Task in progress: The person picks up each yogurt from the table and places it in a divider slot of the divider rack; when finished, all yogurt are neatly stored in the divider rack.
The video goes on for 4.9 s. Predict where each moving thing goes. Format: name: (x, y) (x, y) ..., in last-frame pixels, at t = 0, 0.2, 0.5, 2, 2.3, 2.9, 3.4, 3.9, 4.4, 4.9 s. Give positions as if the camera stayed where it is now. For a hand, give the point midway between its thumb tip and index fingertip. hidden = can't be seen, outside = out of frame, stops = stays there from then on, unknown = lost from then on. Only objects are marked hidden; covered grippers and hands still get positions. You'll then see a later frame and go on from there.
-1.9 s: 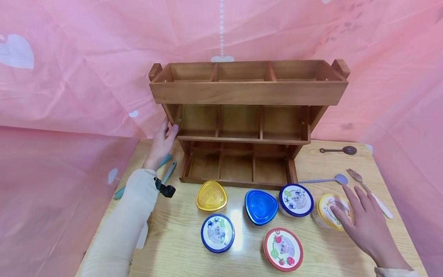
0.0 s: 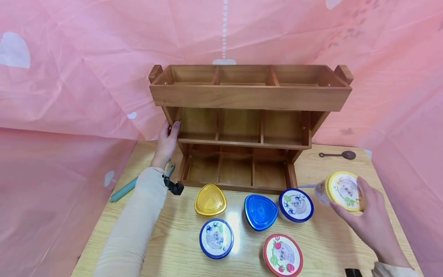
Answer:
yogurt cup with round yellow-rimmed lid: (343, 192) (327, 179) (308, 172) (271, 168) stops
right hand: (353, 191) (337, 179) (318, 171) (279, 167) (282, 165) (300, 175) (309, 192) (306, 202) (302, 203) (308, 203)

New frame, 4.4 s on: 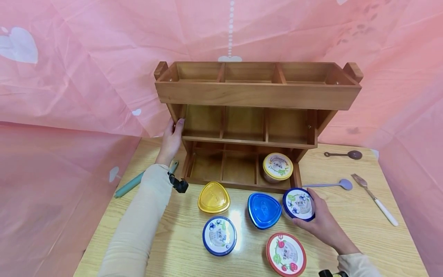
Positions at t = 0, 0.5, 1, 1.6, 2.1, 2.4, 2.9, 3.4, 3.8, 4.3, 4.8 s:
yogurt cup with round blue-rimmed lid: (300, 205) (305, 204) (309, 188) (272, 172) (256, 164) (248, 163) (242, 163) stops
right hand: (306, 203) (313, 202) (318, 187) (282, 171) (265, 164) (257, 163) (249, 162) (247, 163) (247, 163) (251, 161) (275, 166)

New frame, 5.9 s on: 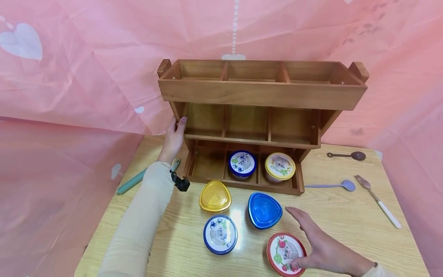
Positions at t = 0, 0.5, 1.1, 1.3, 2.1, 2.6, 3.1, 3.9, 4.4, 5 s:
yogurt cup with round red-rimmed lid: (287, 254) (287, 254) (280, 238) (277, 236) (277, 246) (270, 218) (249, 178) (222, 161) (215, 158) (207, 158)
right hand: (294, 234) (292, 248) (286, 236) (283, 234) (284, 242) (278, 216) (258, 178) (230, 160) (222, 157) (215, 156)

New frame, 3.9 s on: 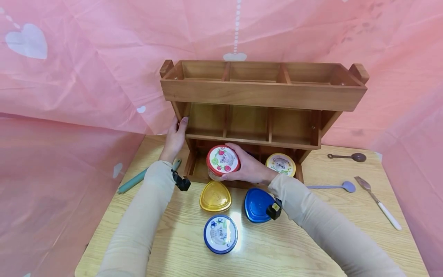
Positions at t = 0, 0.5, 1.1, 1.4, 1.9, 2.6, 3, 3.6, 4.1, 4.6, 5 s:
yogurt cup with round red-rimmed lid: (223, 161) (216, 158) (208, 158) stops
right hand: (230, 160) (223, 157) (216, 156) (215, 158) (215, 157) (228, 166) (257, 173) (285, 188) (276, 200) (267, 204) (269, 204)

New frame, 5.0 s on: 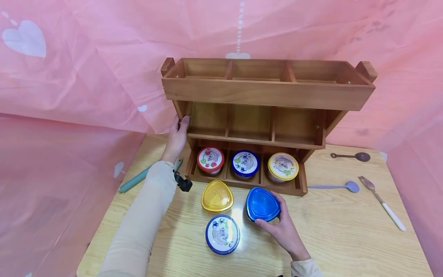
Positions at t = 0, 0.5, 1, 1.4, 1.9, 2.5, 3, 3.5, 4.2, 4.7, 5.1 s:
yogurt cup with triangular blue lid: (262, 204) (290, 192) (322, 161) (325, 138) (313, 129) (307, 126) stops
right hand: (271, 205) (299, 194) (331, 166) (335, 143) (323, 130) (319, 126) (322, 128) (332, 150) (274, 187) (237, 194) (225, 195)

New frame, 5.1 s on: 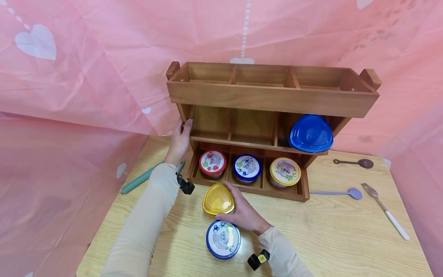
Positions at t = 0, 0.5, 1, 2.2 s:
yogurt cup with triangular gold lid: (218, 199) (217, 200) (220, 197) (260, 154)
right hand: (227, 198) (223, 198) (227, 195) (269, 153)

